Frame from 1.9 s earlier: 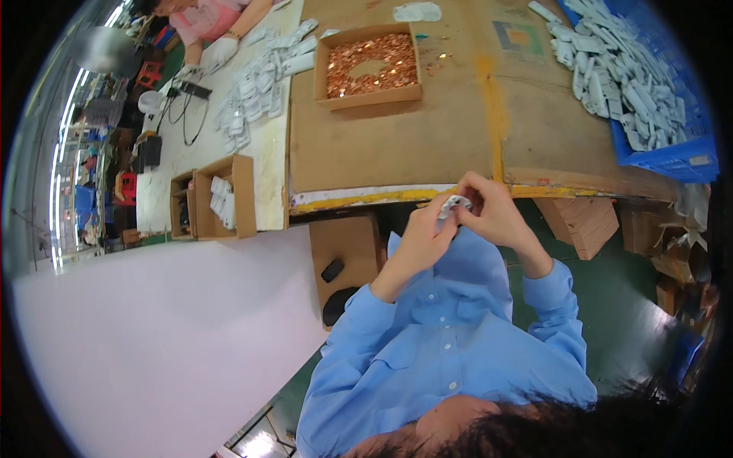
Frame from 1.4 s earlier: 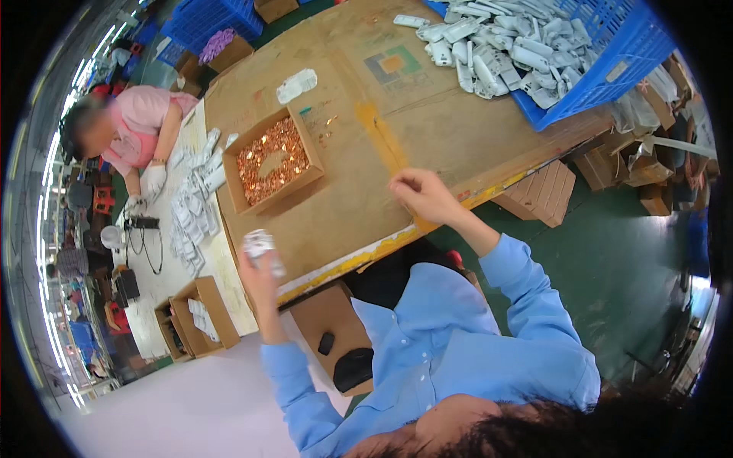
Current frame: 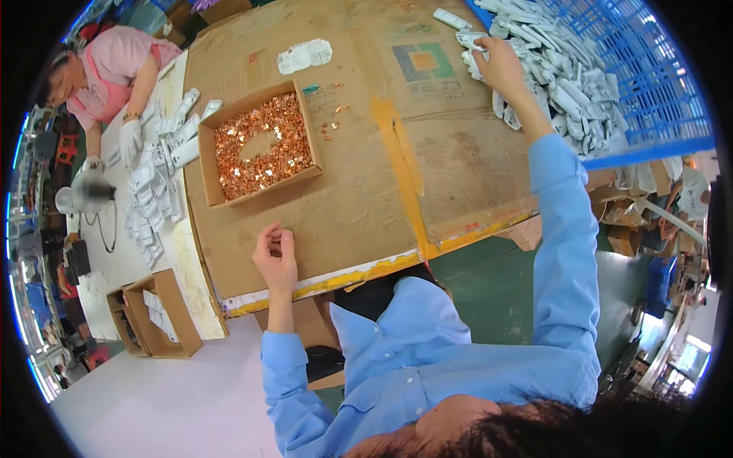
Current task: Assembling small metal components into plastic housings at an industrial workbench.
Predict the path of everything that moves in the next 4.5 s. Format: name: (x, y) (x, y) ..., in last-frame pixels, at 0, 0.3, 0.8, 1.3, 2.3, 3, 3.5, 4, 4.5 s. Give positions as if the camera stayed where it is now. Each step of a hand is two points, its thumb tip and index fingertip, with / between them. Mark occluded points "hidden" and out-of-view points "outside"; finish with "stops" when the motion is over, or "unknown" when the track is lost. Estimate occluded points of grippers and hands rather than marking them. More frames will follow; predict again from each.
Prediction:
white plastic housing: hidden hidden (454, 37) (337, 243) (291, 235) (285, 244) (286, 243) (283, 234) (371, 270)
white plastic housing: hidden hidden hidden (414, 161) (456, 124) (462, 130) stops
left hand: (286, 232)/(280, 224) (289, 239)/(281, 229) (293, 236)/(284, 224) (365, 246)/(334, 210) (288, 226)/(288, 215) (280, 232)/(278, 228) (281, 232)/(279, 227) (283, 223)/(281, 215) (374, 262)/(374, 251)
right hand: (475, 51)/(478, 45) (465, 42)/(469, 39) (453, 36)/(457, 36) (337, 246)/(341, 240) (463, 117)/(469, 118) (263, 121)/(260, 122) (263, 126)/(260, 122) (332, 197)/(342, 193) (421, 279)/(421, 274)

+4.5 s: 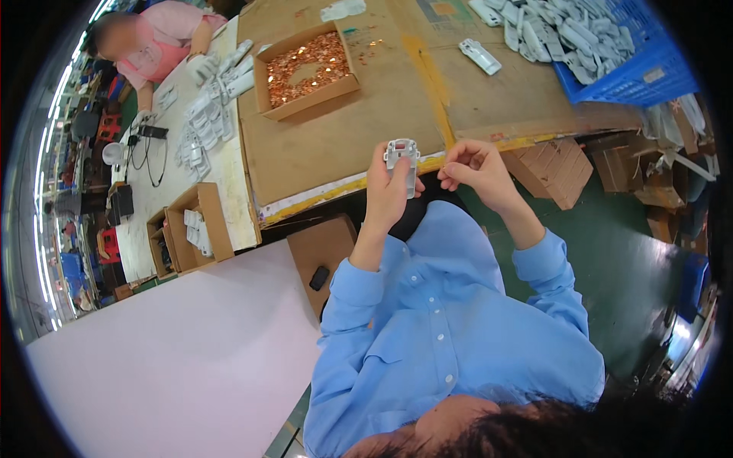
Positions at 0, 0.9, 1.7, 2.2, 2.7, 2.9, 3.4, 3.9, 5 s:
white plastic housing: (402, 166) (412, 183) (409, 194) (414, 198) (421, 198) (418, 197) (416, 197) (392, 191) (193, 143)
small copper component: (443, 171) (413, 171) hidden hidden hidden hidden hidden hidden hidden
left hand: (405, 156)/(406, 149) (409, 182)/(417, 169) (400, 184)/(414, 180) (406, 190)/(417, 185) (415, 191)/(425, 190) (413, 190)/(422, 185) (413, 194)/(419, 186) (389, 182)/(393, 176) (200, 137)/(202, 146)
right hand: (447, 166)/(448, 163) (420, 178)/(424, 173) (416, 186)/(420, 171) (416, 186)/(427, 177) (423, 186)/(434, 178) (425, 185)/(434, 178) (422, 189)/(427, 178) (397, 179)/(400, 170) (488, 77)/(494, 61)

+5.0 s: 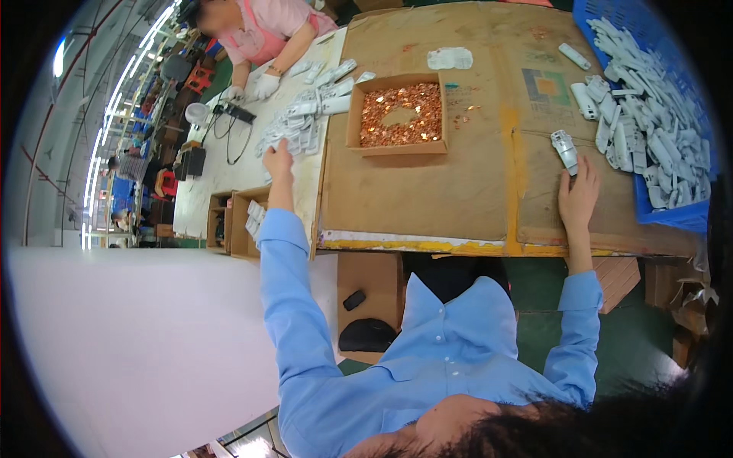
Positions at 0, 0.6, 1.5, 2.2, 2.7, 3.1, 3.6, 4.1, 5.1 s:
white plastic housing: (565, 151) (457, 187) (364, 190) (362, 189) (362, 188) (363, 189) (362, 189) (362, 189) (450, 235)
left hand: (285, 138)/(285, 146) (428, 196)/(434, 187) (375, 191)/(368, 181) (376, 193)/(365, 181) (376, 192)/(367, 183) (377, 194)/(370, 185) (377, 194)/(368, 185) (376, 193)/(368, 184) (460, 244)/(457, 217)
right hand: (569, 171)/(579, 156) (479, 210)/(484, 187) (405, 105)/(404, 101) (409, 102)/(407, 100) (410, 106)/(408, 103) (408, 106)/(407, 103) (406, 106)/(405, 105) (417, 109)/(416, 104) (500, 267)/(502, 261)

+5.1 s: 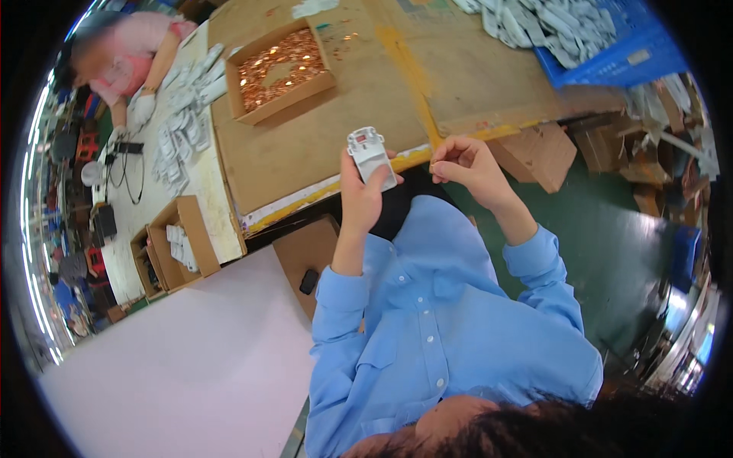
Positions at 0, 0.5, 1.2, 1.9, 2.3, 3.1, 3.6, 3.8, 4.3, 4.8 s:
white plastic housing: (371, 158) (422, 195) (418, 206) (421, 210) (421, 212) (418, 213) (405, 203) (348, 203) (176, 161) hidden
small copper component: (432, 167) (425, 183) hidden hidden hidden hidden hidden hidden hidden hidden
left hand: (385, 166)/(371, 141) (432, 206)/(426, 178) (412, 201)/(422, 195) (419, 202)/(427, 200) (419, 205)/(426, 203) (418, 211)/(424, 205) (402, 213)/(402, 204) (349, 209)/(351, 203) (184, 163)/(185, 169) (189, 158)/(176, 159)
right hand: (438, 167)/(437, 161) (434, 191)/(433, 184) (424, 199)/(432, 189) (427, 200)/(436, 193) (426, 202)/(436, 196) (425, 206)/(433, 198) (415, 194)/(422, 183) (409, 144)/(415, 123) (462, 20)/(469, 5) (454, 21)/(463, 8)

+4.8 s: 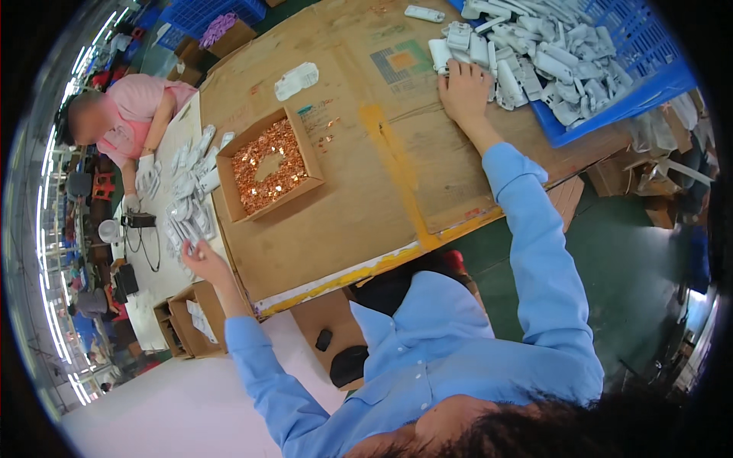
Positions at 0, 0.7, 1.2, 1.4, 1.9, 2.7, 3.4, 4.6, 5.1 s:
white plastic housing: (440, 55) (420, 69) (292, 252) (273, 241) (276, 235) (277, 235) (279, 234) (282, 233) (286, 232)
left hand: (200, 241)/(189, 241) (284, 220)/(284, 217) (315, 233)/(305, 222) (299, 224)/(296, 223) (293, 227)/(292, 224) (295, 228)/(293, 224) (295, 226)/(293, 223) (291, 225)/(289, 222) (289, 223)/(288, 220)
right hand: (446, 77)/(454, 60) (437, 77)/(433, 61) (305, 213)/(304, 206) (276, 211)/(275, 200) (272, 150)/(270, 148) (270, 159)/(267, 153) (275, 153)/(273, 151) (343, 173)/(344, 166) (405, 183)/(407, 181)

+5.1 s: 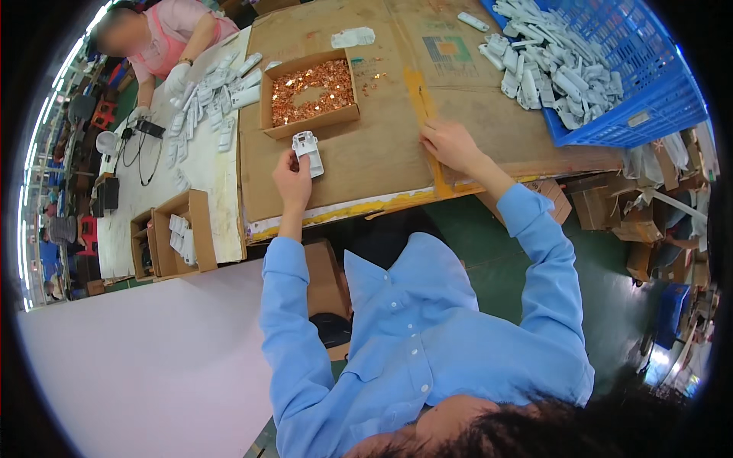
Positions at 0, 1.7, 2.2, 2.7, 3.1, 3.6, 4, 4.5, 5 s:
white plastic housing: (307, 153) (388, 216) (392, 227) (393, 230) (392, 231) (391, 229) (387, 224) (250, 171) (193, 154)
small copper component: (421, 137) (387, 207) hidden hidden hidden hidden hidden hidden hidden
left hand: (306, 154)/(304, 152) (394, 233)/(383, 201) (391, 231)/(389, 209) (390, 226)/(396, 220) (388, 224)/(396, 220) (391, 228)/(395, 220) (387, 223)/(391, 217) (250, 179)/(251, 185) (197, 154)/(189, 161)
right hand: (425, 140)/(427, 138) (393, 213)/(396, 209) (396, 216)/(403, 202) (398, 224)/(408, 215) (397, 225)/(405, 216) (398, 226)/(402, 214) (392, 220)/(398, 209) (437, 111)/(442, 100) (504, 73)/(482, 49)

